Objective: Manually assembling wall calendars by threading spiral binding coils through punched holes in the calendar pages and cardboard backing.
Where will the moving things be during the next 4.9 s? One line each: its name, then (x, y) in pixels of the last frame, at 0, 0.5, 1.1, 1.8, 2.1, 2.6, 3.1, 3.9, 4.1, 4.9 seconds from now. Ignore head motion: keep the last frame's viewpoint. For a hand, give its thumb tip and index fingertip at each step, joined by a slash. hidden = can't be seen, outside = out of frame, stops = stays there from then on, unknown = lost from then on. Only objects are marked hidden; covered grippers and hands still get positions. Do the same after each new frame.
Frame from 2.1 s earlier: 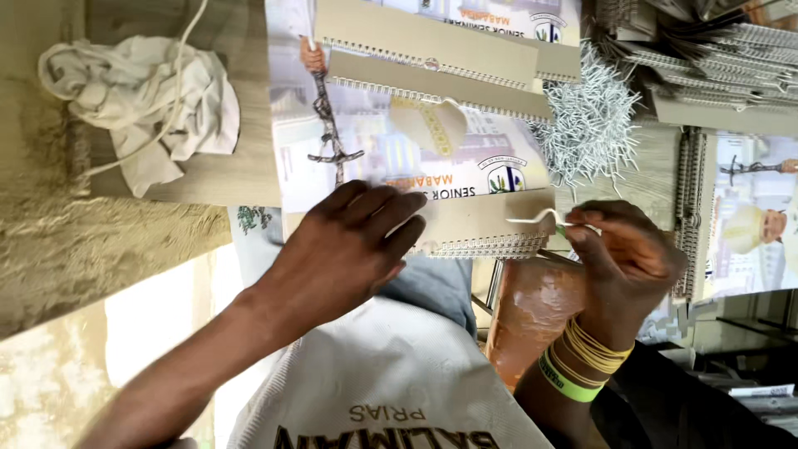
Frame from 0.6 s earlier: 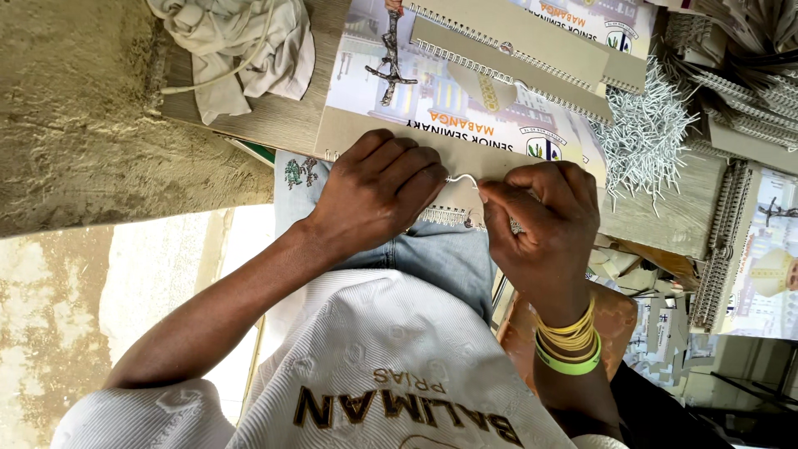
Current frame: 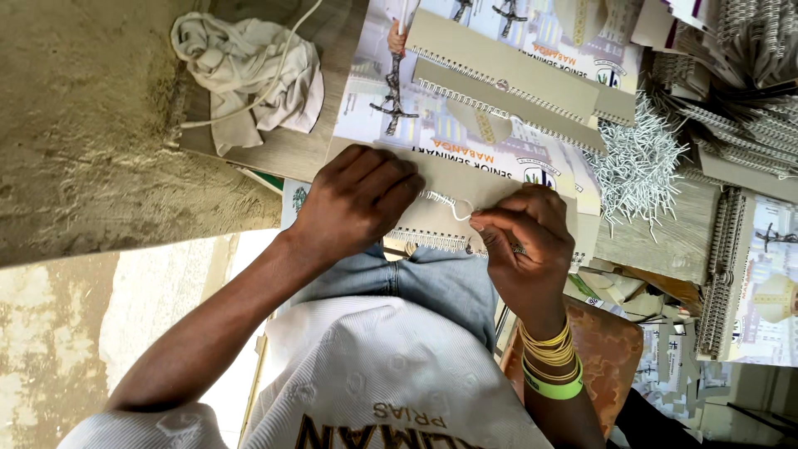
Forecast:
white wire hanger hook: (460, 216) (473, 200) (489, 209) hidden hidden hidden (505, 209) (504, 205) (507, 149) (486, 145)
spiral-bound wall calendar: (455, 185) (464, 179) (470, 186) (472, 183) (470, 182) (476, 170) (494, 194) (498, 189) (492, 142) (482, 133)
left hand: (415, 173)/(415, 181) (423, 179)/(430, 187) (481, 214)/(481, 213) (491, 191)/(491, 211) (490, 187)/(492, 202) (511, 182)/(513, 203) (476, 193)/(469, 204) (472, 192)/(472, 194) (461, 131)/(461, 136) (435, 222)/(447, 208)
right hand: (477, 211)/(474, 215) (491, 211)/(488, 210) (519, 198)/(509, 205) (543, 198)/(521, 203) (538, 194)/(521, 201) (537, 195)/(534, 200) (563, 237)/(578, 225) (611, 239)/(611, 234) (607, 229)/(609, 225) (640, 249)/(629, 248)

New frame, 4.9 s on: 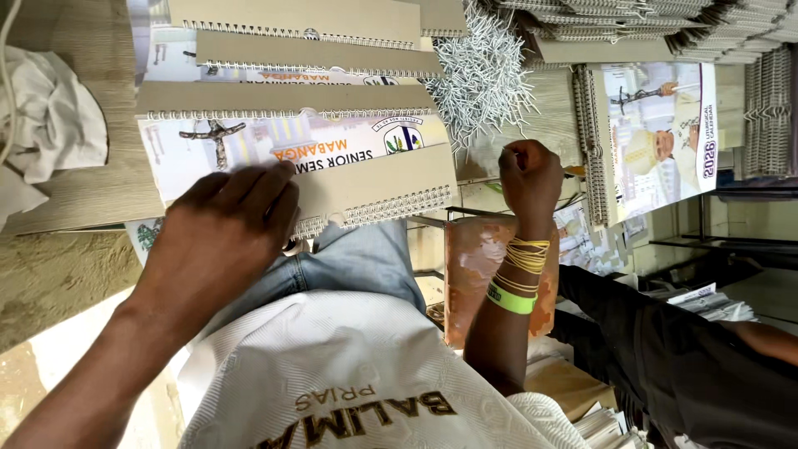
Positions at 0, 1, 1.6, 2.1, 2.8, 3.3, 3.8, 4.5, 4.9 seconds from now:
white wire hanger hook: hidden (346, 190) (311, 205) (312, 195) (328, 195) hidden hidden hidden hidden
spiral-bound wall calendar: (318, 193) (305, 187) (285, 185) (283, 182) (285, 176) (281, 171) (275, 163) (285, 161) (270, 157)
left hand: (276, 215)/(281, 197) (278, 211)/(291, 197) (248, 210)/(261, 202) (234, 196)/(250, 199) (299, 199)/(304, 206) (294, 181)/(302, 172) (295, 179)/(303, 177) (312, 159)/(315, 163) (326, 175)/(342, 165)
right hand: (510, 156)/(502, 159) (372, 189)/(370, 192) (337, 210)/(333, 214) (327, 197)/(326, 204) (327, 186)/(334, 189) (320, 177)/(329, 182) (324, 174)/(326, 179) (331, 166)/(349, 164) (337, 173)/(349, 171)

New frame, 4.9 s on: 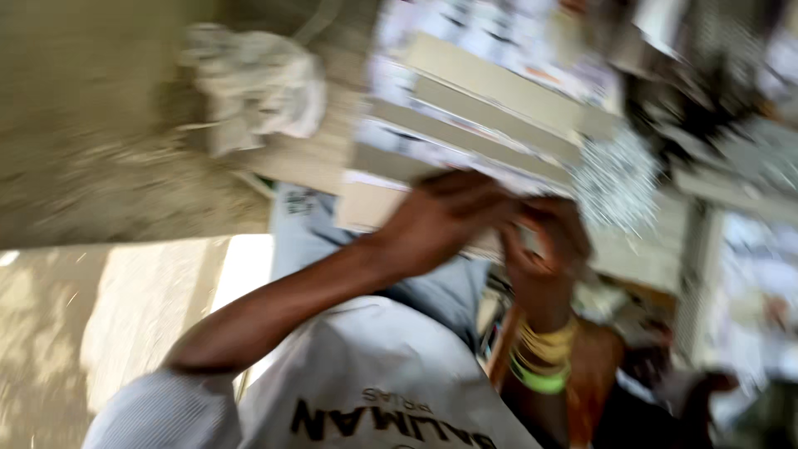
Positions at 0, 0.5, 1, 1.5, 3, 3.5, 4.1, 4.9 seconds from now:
white wire hanger hook: hidden hidden (486, 208) (465, 219) (454, 179) stops
white wire hanger hook: hidden hidden hidden hidden (511, 235) (470, 227) (453, 220) hidden
spiral-bound wall calendar: (455, 181) (463, 184) (472, 188) (449, 204) (447, 166) stops
spiral-bound wall calendar: hidden hidden hidden hidden (463, 219) (452, 212) (453, 207) (465, 203)
left hand: (499, 210)/(519, 208) (489, 196)/(506, 209) (461, 181)/(509, 177) (437, 204)/(435, 217) (439, 224)/(443, 218) (423, 210)/(427, 205) (416, 196)/(425, 199) (481, 218)/(473, 235)
right hand: (503, 212)/(513, 214) (510, 215)/(526, 215) (504, 214)/(522, 215) (565, 266)/(567, 271) (542, 242)/(531, 242) (492, 234)/(486, 239) (469, 229)/(470, 234) (506, 219)/(499, 225)

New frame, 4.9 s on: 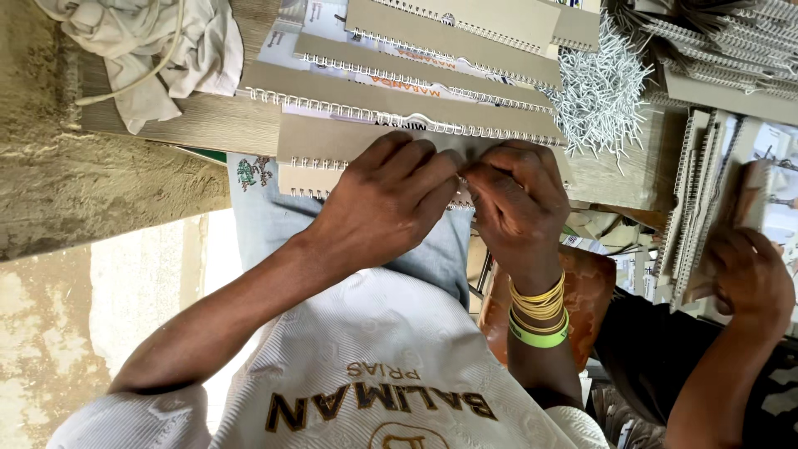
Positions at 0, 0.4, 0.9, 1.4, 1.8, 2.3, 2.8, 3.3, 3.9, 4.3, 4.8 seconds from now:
white wire hanger hook: hidden hidden hidden hidden (445, 182) (439, 170) (447, 143) (447, 154) stops
white wire hanger hook: hidden hidden hidden hidden hidden hidden hidden (449, 183) (452, 192) (451, 189) (421, 186)
spiral-bound wall calendar: (424, 148) (419, 138) (418, 136) (418, 140) (429, 163) (434, 153) (430, 124) stops
left hand: (442, 166)/(436, 187) (435, 154)/(443, 153) (439, 144)/(442, 156) (455, 148)/(450, 169) (437, 163)/(430, 174) (398, 162)/(386, 191) (450, 167)/(436, 166) (402, 187)/(403, 178) (391, 186)/(406, 178) (387, 185)/(403, 179) (366, 169)/(377, 169)
right hand: (474, 161)/(467, 169) (465, 154)/(465, 162) (466, 155)/(471, 149) (476, 154)/(475, 167) (528, 189)/(539, 187) (630, 178)/(626, 181) (684, 179)/(681, 169) (489, 190)/(468, 181) (478, 195)/(474, 197) (475, 196)/(470, 196) (448, 194)/(442, 193)

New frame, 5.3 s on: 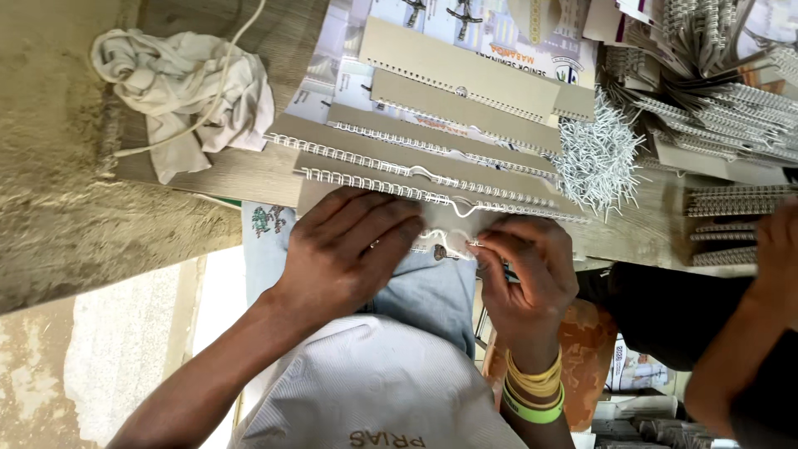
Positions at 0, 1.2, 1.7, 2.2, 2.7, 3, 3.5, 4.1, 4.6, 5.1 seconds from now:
white wire hanger hook: (439, 234) hidden hidden hidden hidden hidden hidden (465, 226) stops
white wire hanger hook: hidden hidden hidden hidden hidden hidden hidden (468, 243) (443, 231) (432, 238)
spiral-bound wall calendar: (436, 221) (439, 214) (443, 215) (550, 174) (546, 189) (538, 185) (484, 181) (447, 209) stops
left hand: (419, 230)/(426, 228) (467, 219)/(461, 232) (490, 233)/(482, 251) (454, 209)/(455, 186) (465, 195)/(465, 199) (458, 193)/(459, 204) (438, 249)/(448, 214) (419, 232)/(420, 237) (400, 228)/(406, 226) (394, 225)/(402, 223)
right hand: (471, 238)/(483, 233) (491, 221)/(484, 237) (512, 230)/(507, 241) (601, 256)/(596, 255) (564, 230)/(562, 238) (586, 229)/(579, 236) (536, 259)/(526, 256) (495, 244)/(490, 247) (463, 239)/(456, 246) (454, 238)/(473, 236)

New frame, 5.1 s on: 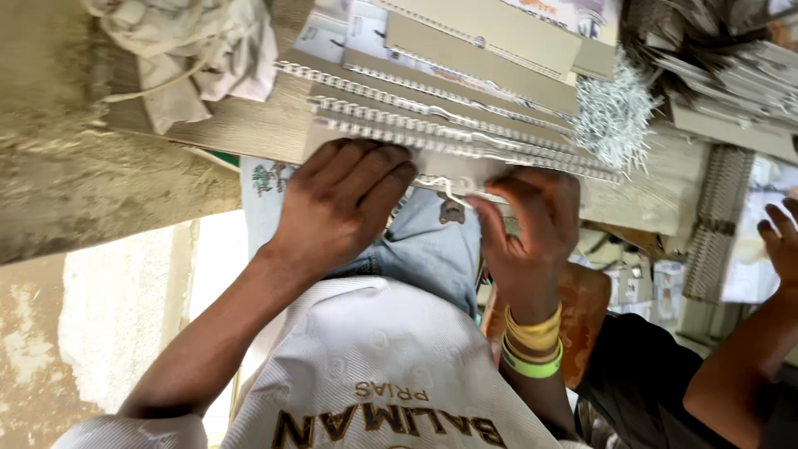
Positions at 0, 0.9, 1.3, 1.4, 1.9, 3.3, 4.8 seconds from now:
white wire hanger hook: (445, 187) (478, 190) hidden hidden hidden hidden hidden
spiral-bound wall calendar: (430, 100) (430, 100) (430, 100) (430, 100) (430, 100) (436, 78) (483, 27)
spiral-bound wall calendar: (461, 128) (461, 128) (461, 128) (461, 128) (461, 128) (461, 88) (493, 34)
spiral-bound wall calendar: (466, 146) (466, 146) (466, 146) (466, 146) (466, 146) (482, 94) (508, 20)
spiral-bound wall calendar: (443, 166) (437, 162) (437, 160) (438, 157) (447, 147) (458, 107) (478, 63)
left hand: (409, 169)/(416, 169) (459, 175)/(455, 185) (468, 171)/(458, 182) (477, 171)/(459, 178) (496, 171)/(489, 166) (442, 143)/(440, 117) (467, 113)/(472, 84)
right hand: (468, 187)/(488, 184) (494, 178)/(485, 184) (483, 174)/(488, 191) (479, 175)/(493, 193) (489, 169)/(495, 189) (622, 190)/(613, 187) (549, 103)/(542, 99)

